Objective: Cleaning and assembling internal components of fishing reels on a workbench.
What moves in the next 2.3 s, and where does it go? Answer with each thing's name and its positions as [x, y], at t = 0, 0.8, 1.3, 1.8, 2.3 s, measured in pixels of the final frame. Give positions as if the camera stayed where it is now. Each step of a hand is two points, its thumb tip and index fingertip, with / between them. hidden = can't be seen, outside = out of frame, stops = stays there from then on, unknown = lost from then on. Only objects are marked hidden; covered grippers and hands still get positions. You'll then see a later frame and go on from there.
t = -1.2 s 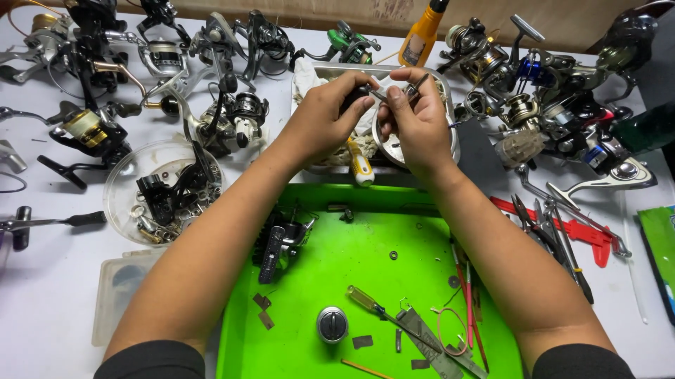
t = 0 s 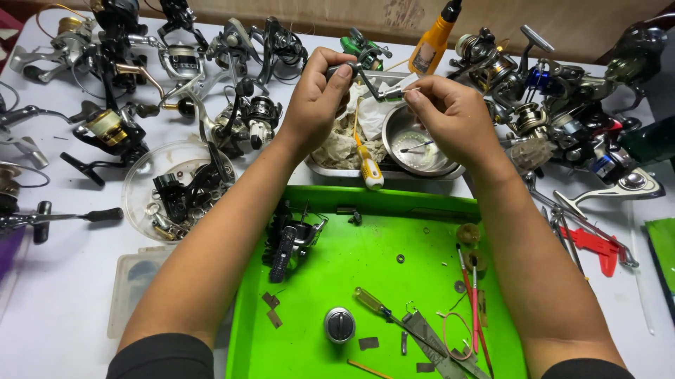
metal reel crank handle: [369, 85] [386, 102] [395, 123] [398, 122] [417, 117]
left hand: [349, 72]/[354, 67] [392, 96]/[395, 99] [388, 92]/[387, 99] [390, 95]/[382, 104] [413, 100]/[410, 101]
right hand: [410, 96]/[404, 100] [439, 130]/[429, 134] [435, 155]/[432, 163] [438, 150]/[437, 165] [425, 145]/[414, 144]

